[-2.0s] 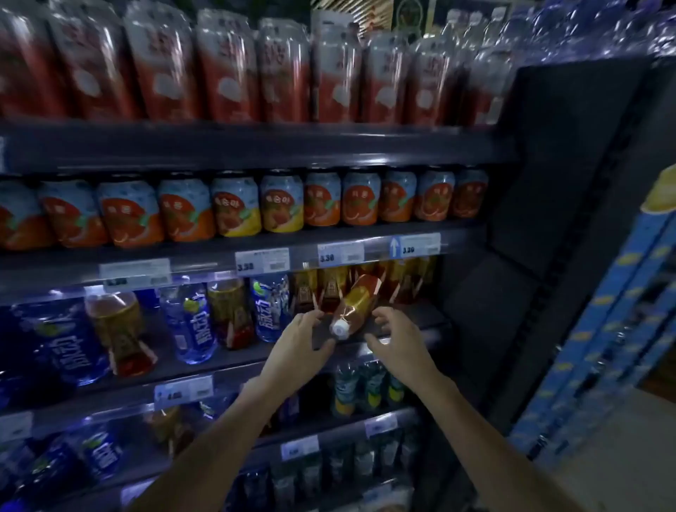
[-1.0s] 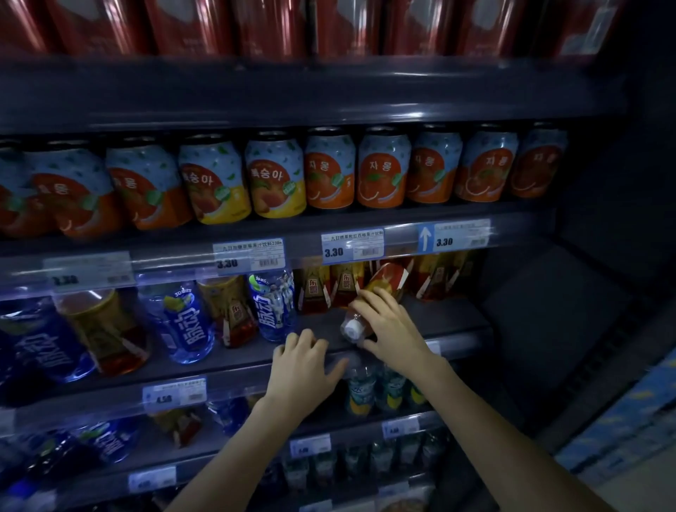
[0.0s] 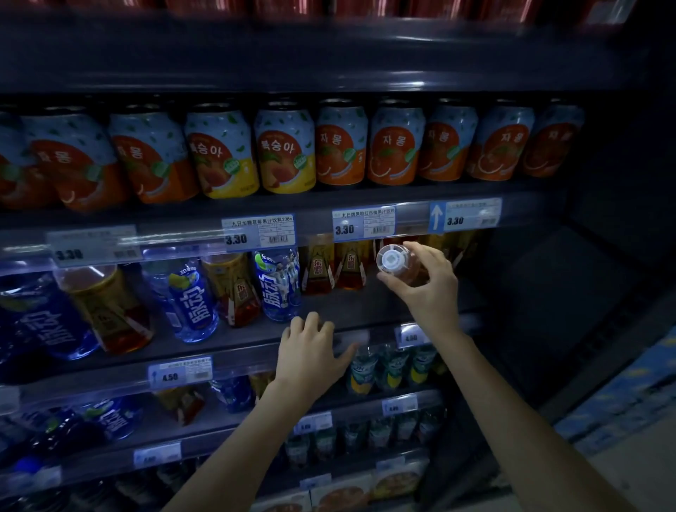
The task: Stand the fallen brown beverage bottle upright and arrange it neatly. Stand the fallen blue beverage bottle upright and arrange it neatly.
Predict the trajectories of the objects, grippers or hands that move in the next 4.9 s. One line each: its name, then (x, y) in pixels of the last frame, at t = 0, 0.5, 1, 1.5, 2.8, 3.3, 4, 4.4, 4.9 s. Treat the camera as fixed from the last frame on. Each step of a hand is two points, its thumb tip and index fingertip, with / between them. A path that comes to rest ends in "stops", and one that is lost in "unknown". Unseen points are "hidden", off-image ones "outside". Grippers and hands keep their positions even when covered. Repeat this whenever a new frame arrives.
brown beverage bottle with white cap: (406, 264) (411, 266) (412, 267) (409, 265) (390, 253) stops
left hand: (354, 343)/(327, 327) (353, 346)/(328, 328) (352, 346)/(329, 327) (349, 346)/(329, 328) (349, 341)/(329, 327) (344, 325)/(320, 305) (146, 379)/(122, 361) (5, 409)/outside outside
right hand: (381, 274)/(402, 246) (400, 253)/(415, 238) (392, 269)/(426, 244) (392, 281)/(423, 264) (379, 269)/(408, 259) (369, 293)/(395, 277) (186, 366)/(213, 336) (34, 400)/(80, 357) (25, 413)/(79, 362)

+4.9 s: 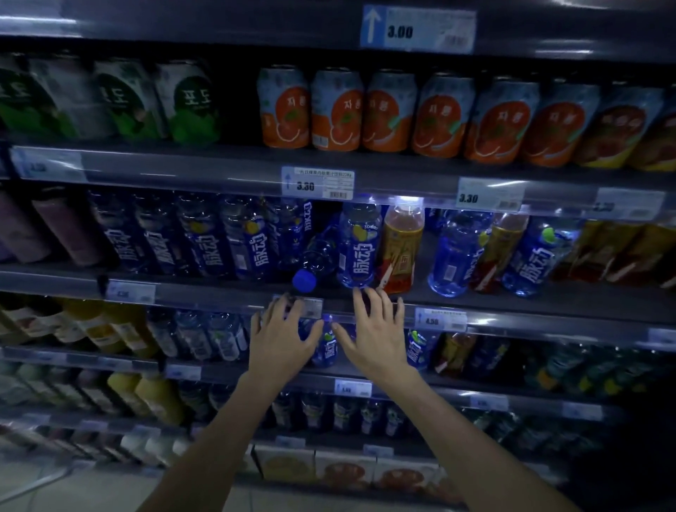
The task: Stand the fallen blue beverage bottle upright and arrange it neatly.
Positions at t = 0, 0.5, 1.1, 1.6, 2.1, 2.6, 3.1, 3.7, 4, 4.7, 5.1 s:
large blue beverage bottle: (319, 257) (319, 257) (315, 259) (305, 253) (296, 238) (297, 233) (300, 238) (318, 234) stops
left hand: (319, 320)/(300, 298) (310, 280)/(290, 274) (314, 290)/(296, 279) (298, 263)/(275, 249) (286, 228)/(259, 216) (318, 235)/(286, 214) (325, 243)/(290, 227) (335, 248)/(298, 224) (335, 252)/(295, 235) (331, 255)/(298, 236) (326, 272)/(290, 246)
right hand: (335, 320)/(358, 291) (339, 322)/(359, 292) (340, 324)/(359, 292) (339, 325)/(359, 290) (340, 326)/(360, 291) (340, 325)/(361, 292) (341, 326)/(360, 291) (342, 327)/(361, 291) stops

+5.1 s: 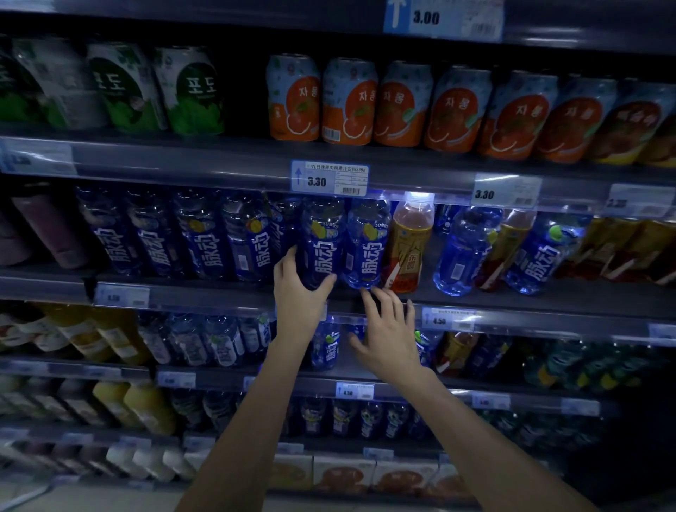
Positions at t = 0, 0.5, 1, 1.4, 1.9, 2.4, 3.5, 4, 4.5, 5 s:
small blue beverage bottle: (281, 346) (281, 346) (281, 346) (281, 346) (280, 346) (272, 349) (282, 333) (288, 335) (293, 333) (295, 336)
left hand: (333, 272)/(294, 245) (297, 336)/(267, 312) (291, 374)/(264, 357) (285, 377)/(258, 364) (285, 366)/(268, 361) (282, 356)/(265, 344) (301, 341)/(269, 316) (301, 352)/(284, 340) (303, 351)/(284, 339) (308, 357)/(281, 342)
right hand: (349, 333)/(366, 290) (338, 341)/(359, 302) (315, 401)/(331, 367) (313, 400)/(333, 370) (309, 402)/(332, 369) (310, 403)/(332, 369) (316, 409)/(333, 370) (317, 411)/(332, 369) (316, 408)/(333, 369) (321, 407)/(334, 369)

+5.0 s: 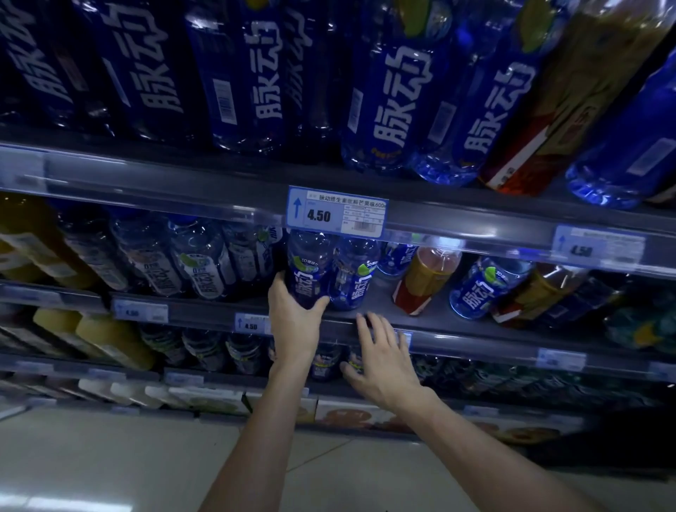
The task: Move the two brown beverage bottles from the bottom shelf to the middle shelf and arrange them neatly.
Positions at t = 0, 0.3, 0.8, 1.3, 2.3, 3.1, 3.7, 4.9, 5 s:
brown beverage bottle with white cap: (426, 277) (426, 277) (426, 277) (425, 280) (426, 282) (487, 315) outside outside outside
brown beverage bottle with white cap: (539, 292) (539, 292) (539, 292) (538, 298) (537, 304) (580, 337) outside outside outside
left hand: (327, 294)/(287, 272) (334, 313)/(294, 290) (429, 320)/(391, 292) (449, 289)/(406, 266) (446, 301)/(413, 277) (509, 346)/(466, 307) outside outside outside
right hand: (341, 359)/(360, 310) (372, 352)/(392, 311) (483, 341)/(513, 313) (517, 312)/(555, 306) (505, 312)/(542, 314) (541, 357)/(586, 342) outside outside outside

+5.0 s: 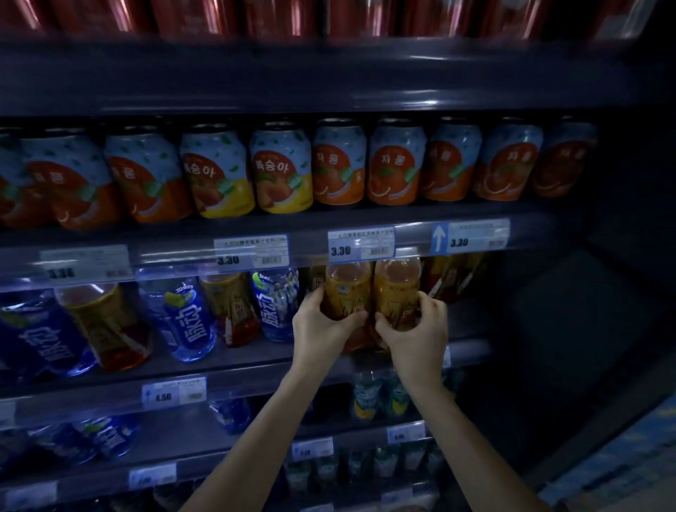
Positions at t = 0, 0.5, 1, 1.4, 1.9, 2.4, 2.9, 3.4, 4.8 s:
brown beverage bottle with white cap: (348, 298) (362, 296) (361, 297) (377, 294) (430, 290) (439, 290) stops
brown beverage bottle with white cap: (397, 292) (407, 288) (407, 291) (420, 290) (470, 285) (481, 285) stops
left hand: (366, 311)/(343, 294) (379, 311)/(352, 287) (373, 318)/(336, 295) (384, 319)/(353, 295) (437, 314)/(404, 287) (446, 313)/(413, 285) (405, 323)/(374, 303) (192, 367)/(162, 354) (141, 326)/(83, 321)
right hand: (375, 314)/(410, 292) (386, 306)/(422, 285) (387, 318)/(423, 296) (400, 316)/(434, 296) (448, 313)/(482, 300) (460, 311)/(497, 298) (437, 329)/(470, 312) (255, 362)/(282, 340) (209, 314)/(251, 298)

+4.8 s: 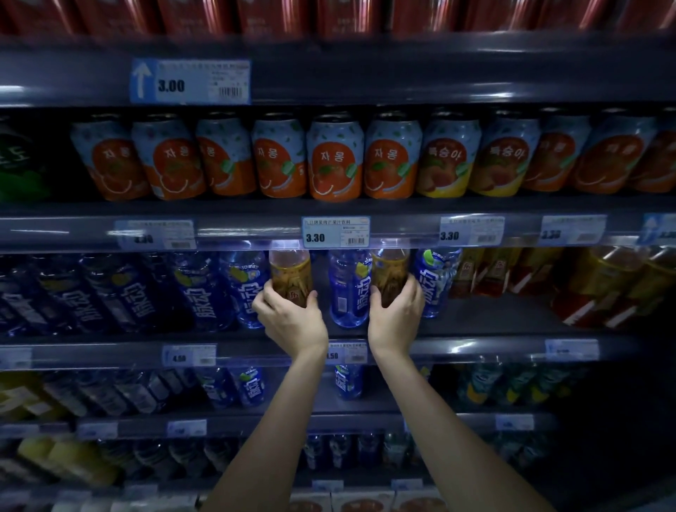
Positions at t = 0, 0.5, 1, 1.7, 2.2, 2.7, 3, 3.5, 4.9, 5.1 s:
brown beverage bottle with white cap: (290, 277) (290, 284) (288, 285) (329, 308) (430, 312) (494, 285) (491, 277) (489, 276) (505, 279) (506, 279)
brown beverage bottle with white cap: (390, 272) (396, 280) (398, 283) (423, 300) (515, 305) (543, 280) (542, 275) (534, 274) (548, 278) (552, 279)
left hand: (316, 292)/(272, 283) (315, 303)/(270, 289) (315, 303)/(275, 293) (352, 339)/(314, 311) (451, 349)/(413, 318) (517, 314)/(474, 291) (518, 294)/(471, 280) (516, 292)/(467, 277) (527, 305)/(485, 288) (525, 308)/(477, 284)
right hand: (373, 286)/(408, 275) (373, 295)/(415, 286) (370, 304)/(407, 293) (391, 321)/(426, 310) (487, 329)/(524, 315) (523, 305)/(556, 286) (525, 295)/(559, 279) (516, 294)/(553, 278) (531, 308)/(562, 296) (529, 311)/(565, 299)

